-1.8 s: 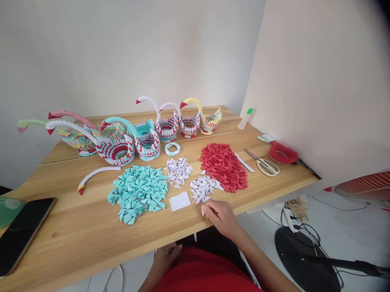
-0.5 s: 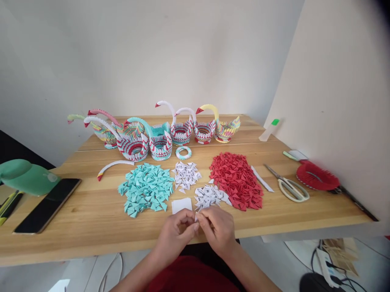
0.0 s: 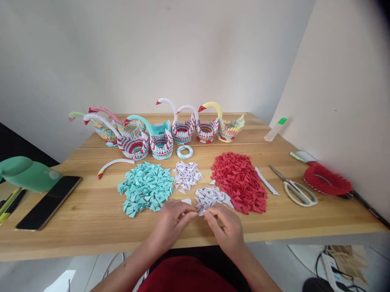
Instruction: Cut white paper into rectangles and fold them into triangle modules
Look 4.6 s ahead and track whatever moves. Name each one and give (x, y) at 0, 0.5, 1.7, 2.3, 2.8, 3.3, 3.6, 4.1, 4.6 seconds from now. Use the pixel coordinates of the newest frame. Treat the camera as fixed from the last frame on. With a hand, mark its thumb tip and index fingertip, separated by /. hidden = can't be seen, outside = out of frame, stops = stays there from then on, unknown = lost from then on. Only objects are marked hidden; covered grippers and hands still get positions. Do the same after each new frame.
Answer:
white folded paper triangle: (202, 213) (203, 225) (201, 228) (200, 227) (204, 226) (200, 209) (198, 198) (197, 176) (193, 178)
white folded paper triangle: hidden hidden (193, 193) (193, 191) (194, 200) (194, 209) (194, 198) (193, 176) hidden
left hand: (192, 208)/(192, 214) (179, 187)/(177, 189) (191, 194)/(190, 195) (196, 194)/(194, 196) (190, 209)/(195, 202) (194, 208)/(193, 215) (194, 200)/(194, 206) (195, 176)/(194, 184) (191, 179)/(190, 187)
right hand: (208, 213)/(205, 219) (207, 224)/(205, 229) (204, 225)/(203, 232) (205, 225)/(204, 233) (209, 222)/(209, 232) (204, 210)/(199, 212) (204, 198)/(199, 200) (203, 177)/(199, 174) (199, 180)/(195, 180)

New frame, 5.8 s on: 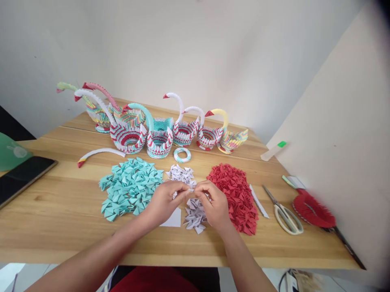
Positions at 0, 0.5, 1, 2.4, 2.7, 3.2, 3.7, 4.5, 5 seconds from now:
left hand: (190, 191)/(190, 198) (190, 190)/(190, 198) (190, 191)/(189, 201) (194, 193)/(191, 189) (192, 192)/(192, 190) (192, 190)/(193, 192) (191, 191)/(192, 191) (189, 192)/(191, 194) (190, 192)/(192, 195)
right hand: (198, 190)/(195, 193) (196, 193)/(192, 187) (197, 191)/(193, 189) (196, 190)/(193, 188) stops

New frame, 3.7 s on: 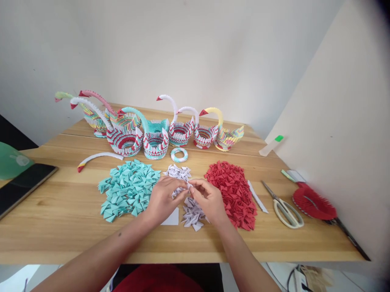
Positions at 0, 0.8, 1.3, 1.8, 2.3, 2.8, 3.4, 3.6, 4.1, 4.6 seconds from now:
left hand: (187, 189)/(188, 189) (185, 190)/(187, 192) (185, 190)/(188, 193) (186, 190)/(188, 192) (187, 192)/(193, 186) (185, 189)/(190, 180) (188, 189)/(187, 183) stops
right hand: (192, 188)/(187, 184) (192, 188)/(186, 185) (191, 190)/(186, 185) (192, 191)/(187, 187) (195, 191)/(190, 191) (193, 188)/(188, 185) (192, 190)/(183, 186) (192, 191)/(183, 187) (191, 192)/(185, 192) (190, 194)/(185, 196)

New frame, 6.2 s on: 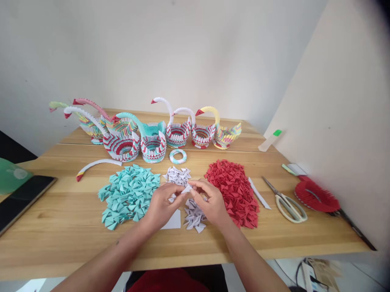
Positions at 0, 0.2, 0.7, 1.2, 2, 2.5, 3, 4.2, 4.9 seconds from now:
right hand: (193, 191)/(187, 185) (192, 191)/(187, 183) (192, 191)/(185, 182) (191, 191)/(186, 193) (190, 193)/(180, 189) (191, 191)/(184, 188) (192, 193)/(188, 193) (191, 193)/(190, 196) (191, 191)/(191, 199)

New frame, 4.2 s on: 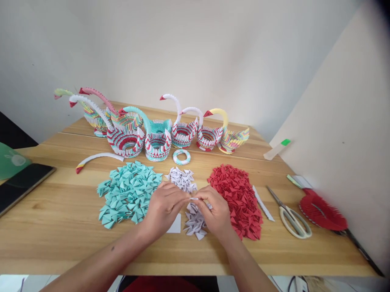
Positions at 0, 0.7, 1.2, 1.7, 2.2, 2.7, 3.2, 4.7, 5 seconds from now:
white folded paper triangle: (193, 199) (191, 199) (182, 192) (180, 185) stops
scissors with cream handles: (287, 213) (287, 213) (287, 213) (283, 209) (219, 221) (204, 219) (200, 214) (204, 219) (204, 219)
left hand: (189, 197)/(191, 202) (190, 198)/(191, 198) (183, 191)/(182, 190) (179, 181)/(177, 184) (178, 179)/(178, 184) (178, 180)/(179, 185) (181, 182)/(182, 187) (178, 180)/(179, 185) (178, 181)/(178, 185)
right hand: (195, 198)/(194, 201) (195, 196)/(194, 204) (240, 201)/(234, 197) (286, 219)/(285, 213) (227, 232)/(222, 210) (211, 228)/(203, 212) (210, 224)/(203, 206) (208, 224)/(202, 213) (208, 224)/(202, 214)

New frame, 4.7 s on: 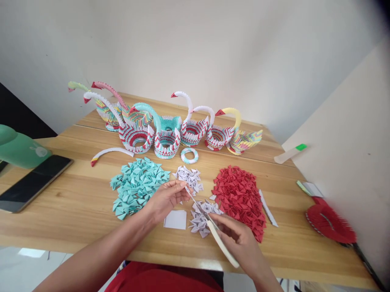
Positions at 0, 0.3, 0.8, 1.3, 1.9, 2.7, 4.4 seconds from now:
white folded paper triangle: (186, 188) (186, 188) (186, 187) (186, 186) (186, 187) (185, 186) (194, 201)
scissors with cream handles: (210, 221) (209, 221) (207, 218) (208, 217) (202, 215) (207, 218) hidden
left hand: (187, 183)/(187, 187) (187, 183)/(187, 187) (186, 181)/(186, 186) (186, 182)/(186, 186) (186, 182)/(185, 185) (185, 181)/(185, 185) (193, 198)/(196, 199)
right hand: (214, 227)/(208, 216) (214, 228)/(208, 216) (213, 228)/(207, 214) (214, 226)/(208, 212) (210, 225)/(204, 209) (213, 227)/(206, 213) unknown

